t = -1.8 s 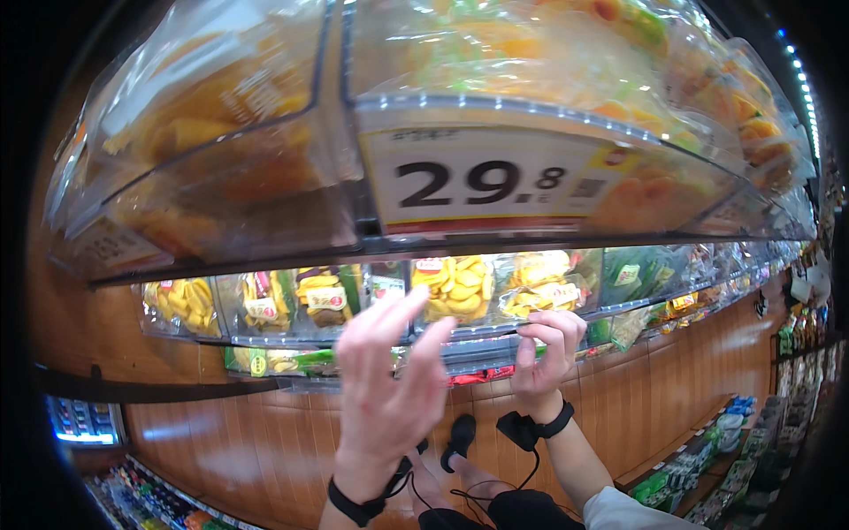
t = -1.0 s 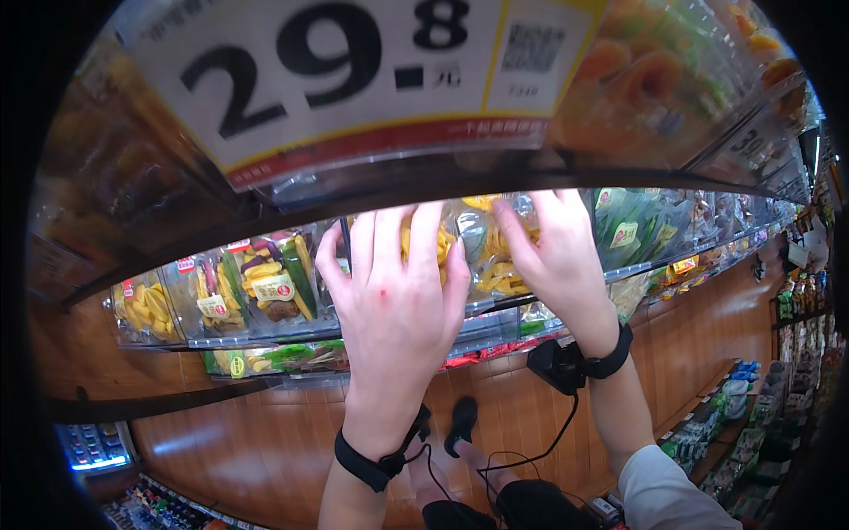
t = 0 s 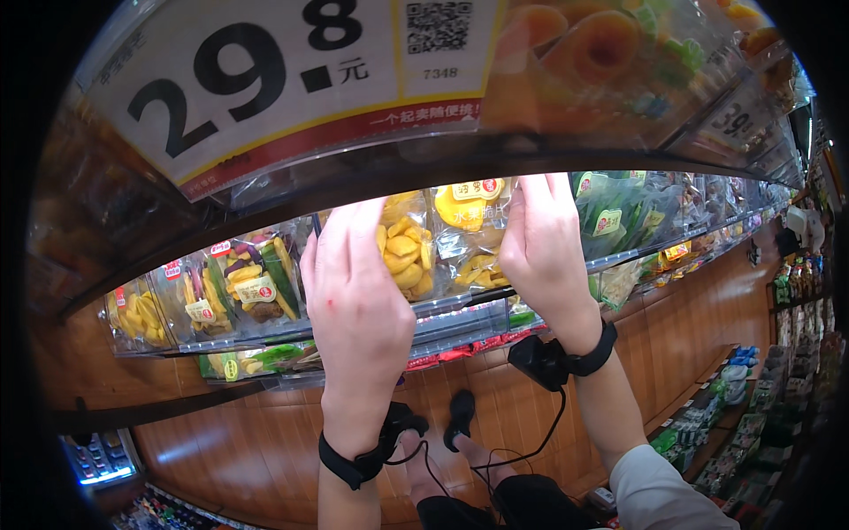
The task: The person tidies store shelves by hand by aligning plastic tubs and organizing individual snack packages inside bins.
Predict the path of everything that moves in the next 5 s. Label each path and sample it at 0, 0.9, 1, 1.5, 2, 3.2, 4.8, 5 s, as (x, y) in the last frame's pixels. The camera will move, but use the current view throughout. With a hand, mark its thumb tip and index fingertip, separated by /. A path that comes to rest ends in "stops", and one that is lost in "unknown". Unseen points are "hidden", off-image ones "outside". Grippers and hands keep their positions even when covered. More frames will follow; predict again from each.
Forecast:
clear bag of yellow jackfruit chips: (478, 269) (499, 263) (500, 264) (501, 265) (498, 267) hidden (453, 279) (467, 273)
left hand: (368, 248)/(380, 196) (335, 263)/(355, 211) (338, 263)/(361, 211) (349, 275)/(361, 220) (353, 275)/(362, 223) (396, 264)/(442, 214) (398, 281)/(402, 235) (398, 277)/(402, 230)
right hand: (516, 210)/(504, 160) (557, 248)/(544, 222) (556, 256)/(546, 233) (557, 256)/(548, 228) (555, 259)/(540, 230) (486, 288)/(465, 263) (504, 269)/(486, 240) (514, 249)/(508, 240)

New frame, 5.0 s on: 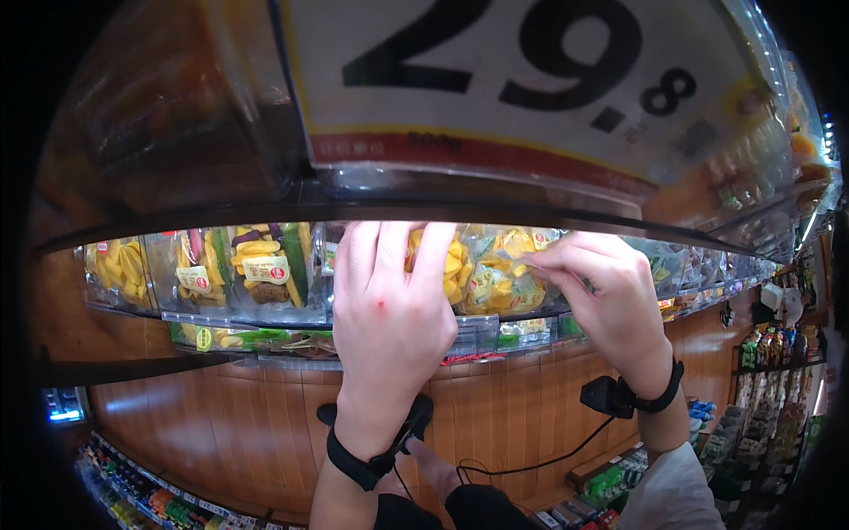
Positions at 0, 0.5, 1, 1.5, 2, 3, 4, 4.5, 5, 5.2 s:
clear bag of yellow jackfruit chips: (504, 284) (507, 294) (507, 294) (507, 294) (507, 294) (557, 275) (473, 390) (499, 383) (619, 310) (605, 280)
left hand: (419, 272)/(436, 225) (398, 258)/(433, 205) (392, 267)/(420, 225) (397, 264)/(427, 228) (382, 255)/(401, 238) (521, 249)/(527, 244) (397, 398)/(401, 402) (441, 406)/(431, 389) (433, 396)/(435, 392) (423, 412)/(425, 407)
right hand: (542, 267)/(538, 258) (571, 207)/(571, 193) (554, 206)/(549, 195) (615, 211)/(606, 206) (580, 225)/(576, 206) (563, 292)/(572, 231) (545, 405)/(548, 344) (558, 362)/(557, 352) (673, 321)/(681, 321) (674, 295)/(682, 295)

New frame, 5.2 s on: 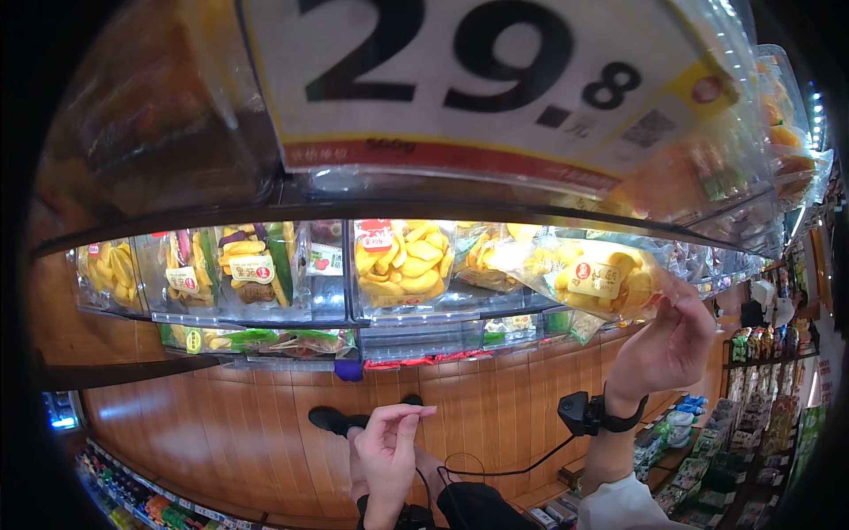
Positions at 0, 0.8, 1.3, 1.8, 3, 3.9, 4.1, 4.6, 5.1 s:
clear bag of yellow jackfruit chips: (590, 276) (489, 274) (490, 271) (508, 271) stops
clear bag of yellow fruit chips: (488, 252) (488, 252) (500, 221) (507, 203) (496, 231) (508, 183) stops
left hand: (411, 410)/(413, 405) (430, 402)/(438, 396) (464, 408)/(472, 400) (456, 414)/(460, 406) (442, 418)/(447, 408) (442, 413)/(444, 404) (448, 413)/(450, 405) (440, 421)/(444, 416) (396, 475)/(398, 466)
right hand: (660, 290)/(668, 290) (517, 252)/(514, 241) (519, 237)/(516, 224) (562, 205)/(549, 172) (525, 221)/(504, 217) (641, 265)/(648, 231) (648, 251)/(663, 221) (649, 251)/(674, 224) (680, 221)/(656, 208)

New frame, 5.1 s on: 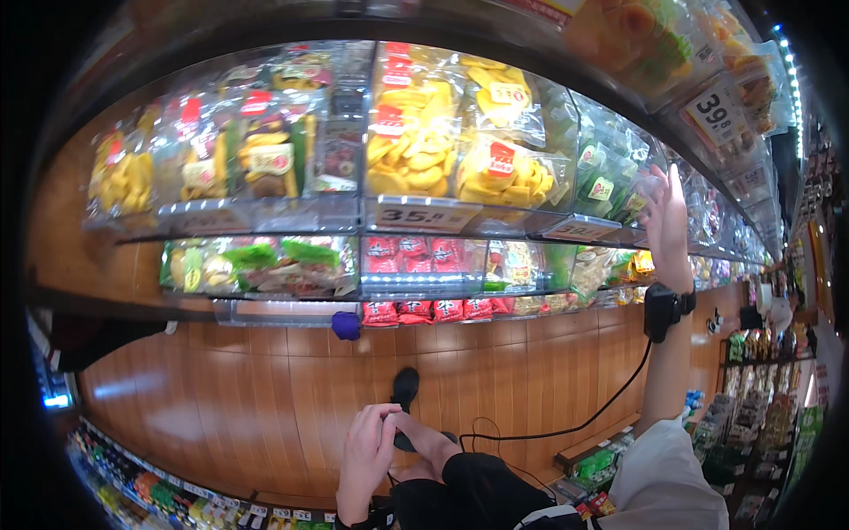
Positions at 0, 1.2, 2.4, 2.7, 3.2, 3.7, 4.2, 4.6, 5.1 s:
left hand: (391, 416)/(394, 408) outside (558, 335)/(558, 328) (542, 285)/(550, 276) (553, 281)/(552, 278) (546, 282)/(539, 289) stops
right hand: (673, 166)/(651, 162) (568, 402)/(571, 389) (599, 327)/(598, 322) (593, 284)/(592, 281) (598, 284)/(597, 290) (592, 290)/(589, 293) (593, 290)/(590, 294) (594, 292)/(592, 296) (582, 296)/(582, 293)

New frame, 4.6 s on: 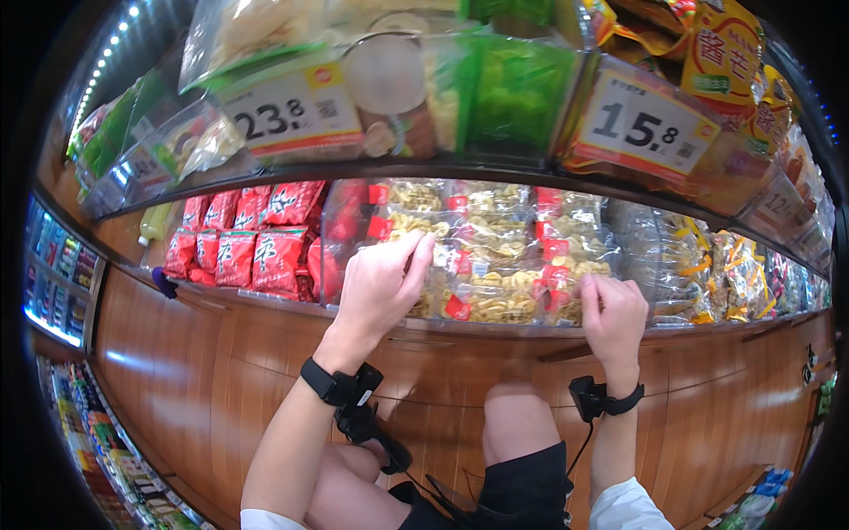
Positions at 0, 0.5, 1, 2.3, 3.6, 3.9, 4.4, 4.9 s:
left hand: (423, 239)/(417, 256) (403, 231)/(401, 254) (487, 299)/(482, 291) (449, 314)/(467, 289) (424, 276)/(410, 252) (421, 278)/(405, 255) (420, 272)/(405, 256) (410, 277)/(400, 256)
right hand: (586, 275)/(585, 289) (540, 280)/(540, 272) (546, 292)/(541, 286) (526, 254)/(528, 243) (448, 228)/(450, 198) (479, 184)/(478, 189) (474, 180)/(474, 163) (403, 254)/(406, 237)

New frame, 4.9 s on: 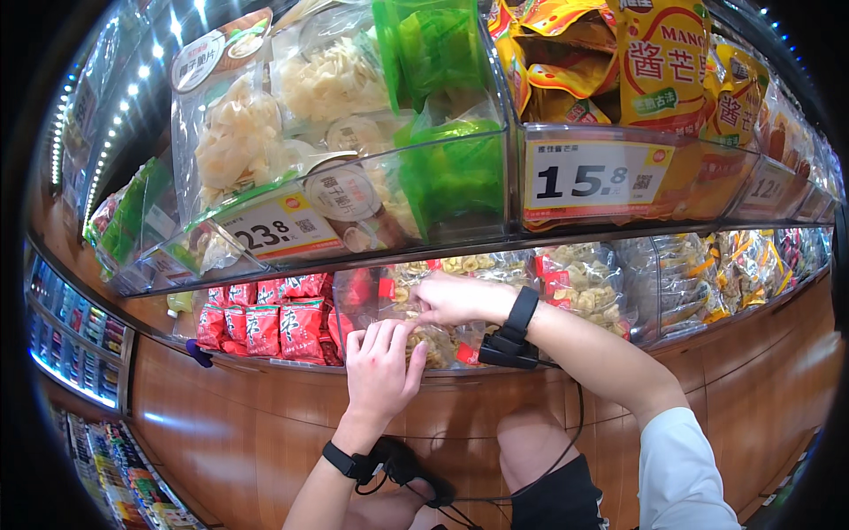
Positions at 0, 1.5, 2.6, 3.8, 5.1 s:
clear bag of banana chips with red label: (409, 290) (400, 300) (417, 294) (415, 304) (420, 315)
left hand: (423, 342)/(412, 324) (419, 352)/(407, 327) (407, 336)/(405, 332) (391, 307)/(386, 303) (403, 308)/(389, 294)
right hand: (418, 319)/(419, 301) (400, 271)/(393, 264) (441, 315)/(440, 298) (412, 274)/(409, 274) (417, 293)/(403, 286)

